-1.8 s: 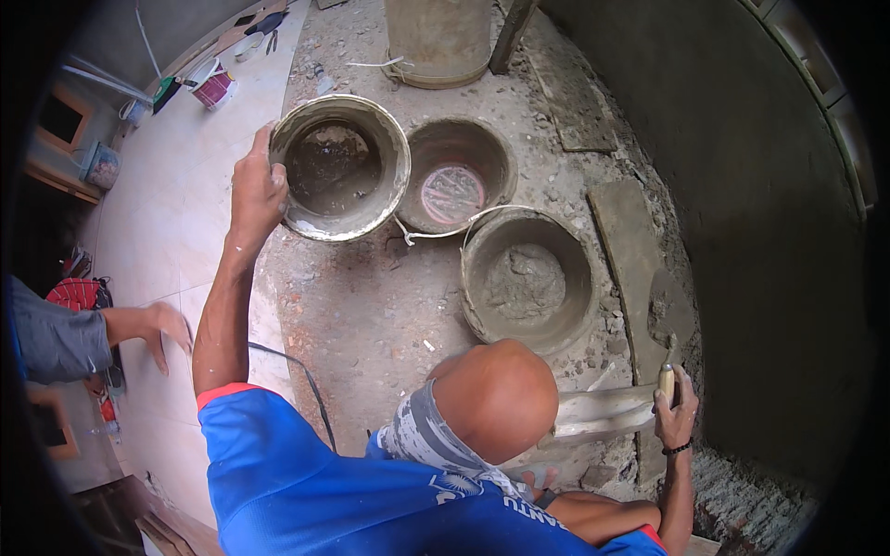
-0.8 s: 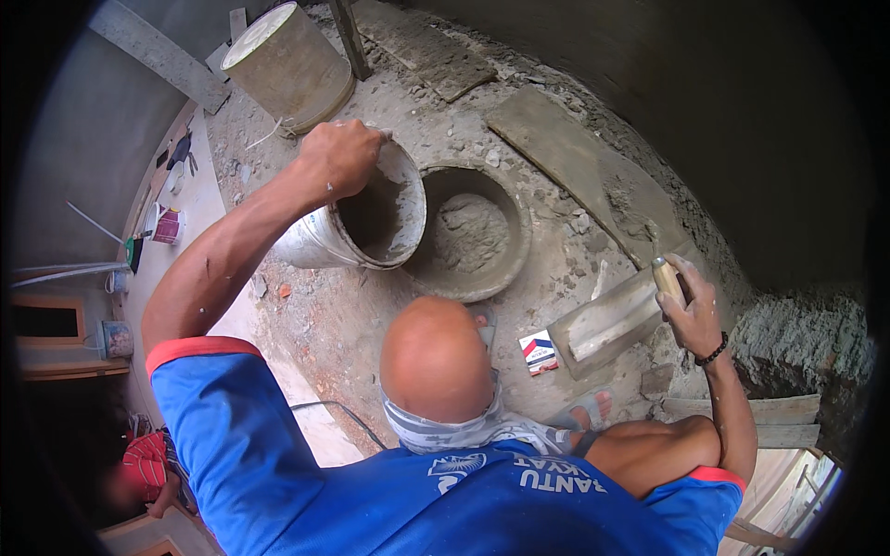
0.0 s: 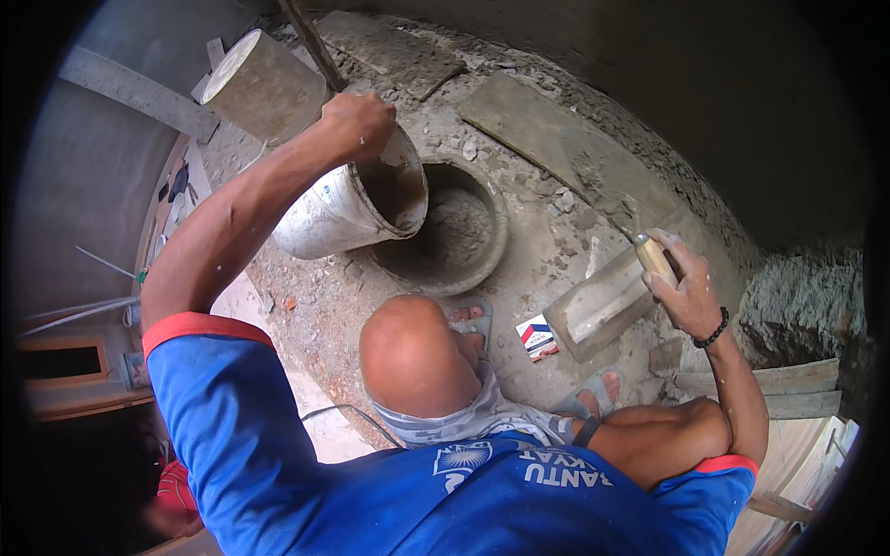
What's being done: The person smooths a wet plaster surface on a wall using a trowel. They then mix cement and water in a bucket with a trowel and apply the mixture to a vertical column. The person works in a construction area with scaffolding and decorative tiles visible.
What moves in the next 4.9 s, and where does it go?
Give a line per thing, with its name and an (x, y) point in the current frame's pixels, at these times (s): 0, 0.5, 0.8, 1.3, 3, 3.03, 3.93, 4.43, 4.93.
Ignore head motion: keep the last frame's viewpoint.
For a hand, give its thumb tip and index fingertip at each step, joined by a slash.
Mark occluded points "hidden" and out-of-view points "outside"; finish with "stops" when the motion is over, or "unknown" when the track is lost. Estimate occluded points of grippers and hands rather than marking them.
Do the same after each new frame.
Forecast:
white paint bucket with blue lettering: (353, 197) (359, 195) (336, 200) (281, 281) (260, 296) stops
empty cement-coated bucket with pink bottom: (327, 197) (327, 197) (327, 197) (327, 197) (235, 203) (239, 207) (252, 217) stops
gray bucket of wet mortar: (445, 227) (445, 227) (445, 227) (445, 227) (445, 227) (445, 227) (411, 192) (321, 159) (324, 159)
wooden-handled trowel: (622, 220) (627, 222) (627, 225) (605, 216) (604, 209) (604, 209) (600, 214) (594, 175) (559, 59)
left hand: (366, 138)/(372, 131) (376, 137)/(383, 127) (317, 153)/(333, 120) (239, 325)/(225, 307) (249, 229)/(255, 222) (250, 232)/(256, 225) (372, 223)/(359, 201) (297, 193)/(285, 190) (301, 186)/(290, 194)
right hand: (652, 280)/(650, 238) (654, 283)/(653, 241) (654, 282)/(653, 240) (630, 266)/(626, 232) (632, 257)/(629, 224) (631, 259)/(629, 228) (627, 256)/(627, 229) (614, 219)/(615, 193) (599, 71)/(605, 70)

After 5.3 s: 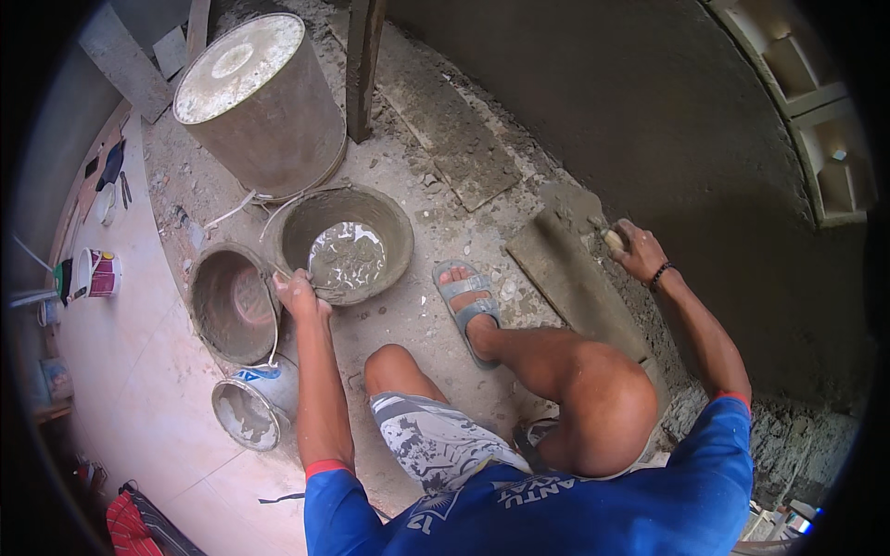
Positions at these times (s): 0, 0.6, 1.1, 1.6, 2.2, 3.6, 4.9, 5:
wooden-handled trowel: (590, 222) (540, 162) (522, 150) (527, 158) (502, 163) (553, 209) (511, 182) (500, 173)
left hand: (306, 274)/(275, 269) (294, 274)/(280, 253) (292, 285)/(278, 257) (289, 286)/(277, 257) stops
right hand: (616, 250)/(615, 229) (566, 191)/(566, 174) (549, 178)/(549, 161) (554, 191)/(554, 170) (538, 190)/(534, 169) (563, 236)/(568, 226) (514, 206)/(518, 198) (502, 194)/(506, 187)

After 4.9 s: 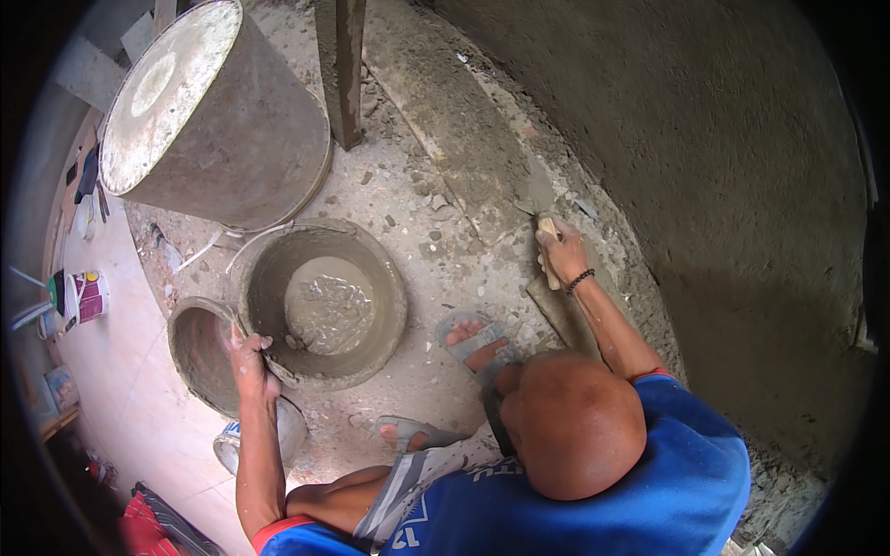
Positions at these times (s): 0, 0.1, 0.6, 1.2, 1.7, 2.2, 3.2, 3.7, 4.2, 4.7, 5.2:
wooden-handled trowel: (537, 202) (524, 189) (495, 152) (385, 238) (546, 190) (472, 104) (413, 208) (546, 240) (494, 232) (478, 212) (479, 208)
right hand: (539, 234)/(544, 220) (525, 219)/(530, 206) (496, 178)/(497, 165) (451, 287)/(435, 254) (547, 218)/(549, 204) (473, 122)/(472, 122) (464, 272)/(453, 231) (549, 276)/(552, 257) (484, 266)/(490, 254) (462, 236)/(477, 222) (462, 235)/(480, 218)

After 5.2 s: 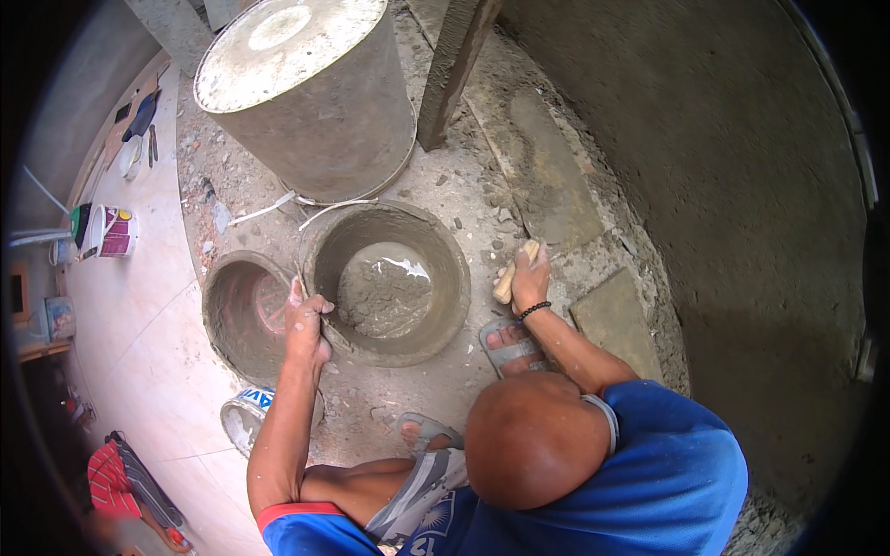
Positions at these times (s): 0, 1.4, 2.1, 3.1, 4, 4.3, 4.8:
wooden-handled trowel: (538, 229) (495, 203) (551, 150) (544, 108) (451, 258) (561, 120) (546, 68)
left hand: (329, 305)/(318, 265) (332, 300)/(315, 261) (327, 304)/(316, 261) (301, 293)/(282, 274) (313, 278)/(297, 257) (310, 285)/(285, 261) (306, 294)/(276, 266)
right hand: (520, 251)/(537, 240) (503, 272)/(506, 227) (549, 171)/(556, 162) (562, 122)/(554, 112) (523, 285)/(497, 252) (583, 166)/(575, 137) (562, 96)/(562, 85)

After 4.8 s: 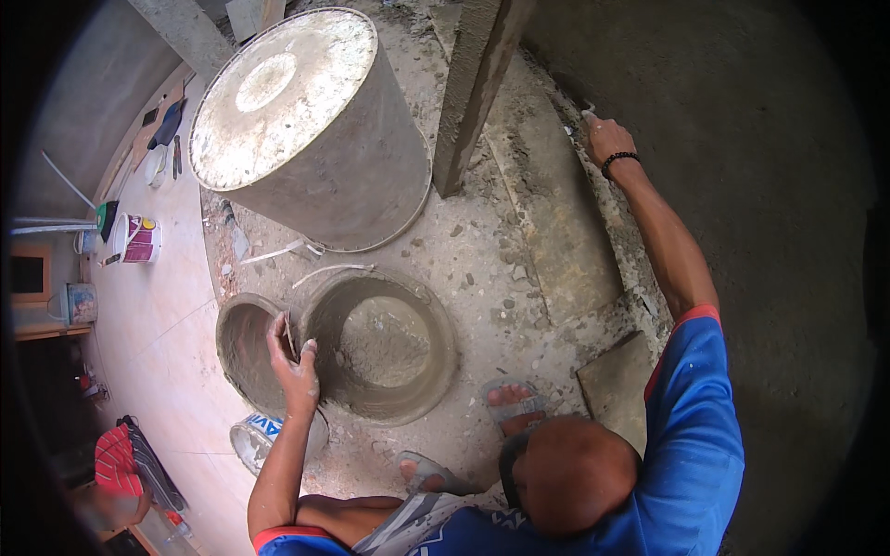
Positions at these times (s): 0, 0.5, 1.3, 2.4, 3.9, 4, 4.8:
wooden-handled trowel: (573, 106) (562, 106) (548, 116) (557, 216) (407, 332) (401, 338) (362, 301)
left hand: (311, 344)/(283, 314) (499, 270)/(475, 225) (530, 229)/(492, 201) (551, 182)/(519, 156) (335, 414)/(318, 412) (337, 409)/(323, 408) (366, 370)/(337, 355)
right hand: (589, 139)/(590, 125) (577, 124)/(579, 112) (584, 129)/(573, 119) (567, 233)/(570, 217) (481, 345)/(471, 330) (469, 347)/(464, 334) (393, 304)/(397, 299)

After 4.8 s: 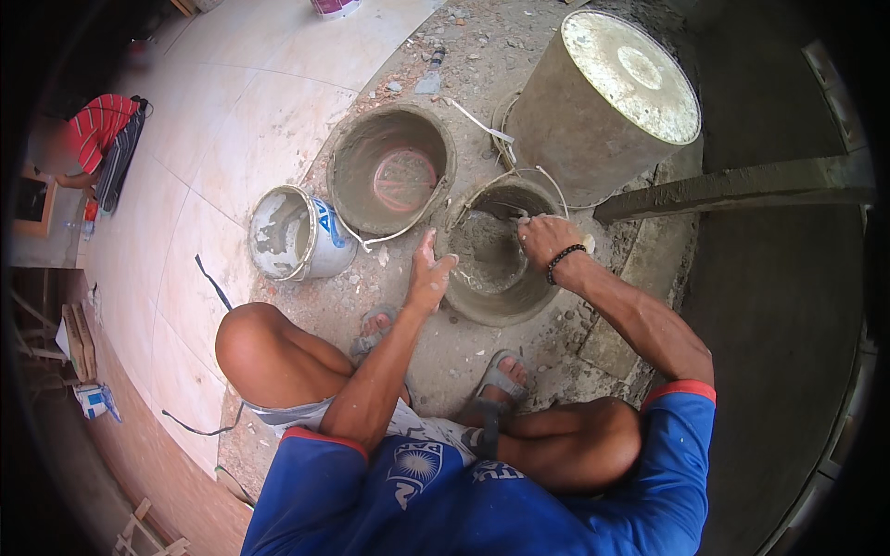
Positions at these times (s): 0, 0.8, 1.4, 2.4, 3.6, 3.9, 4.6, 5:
gray bucket of wet mortar: (501, 250) (509, 259) (512, 264) (515, 260) (510, 263) (515, 257) (517, 261) (511, 263)
wooden-handled trowel: (509, 217) (521, 258) (521, 272) (530, 257) (525, 279) (537, 250) (531, 289) (564, 257)
left hand: (456, 259)/(434, 227) (474, 231)/(455, 218) (484, 250)/(463, 220) (489, 249)/(470, 218) (482, 251)/(462, 219) (481, 251)/(465, 220) (480, 252)/(463, 221) (486, 246)/(463, 220)
right hand: (530, 240)/(531, 239) (546, 272)/(551, 271) (543, 287)/(548, 285) (557, 276)/(561, 275) (558, 299)/(565, 300) (559, 266)/(559, 267) (551, 298)/(554, 298) (577, 289)/(572, 275)

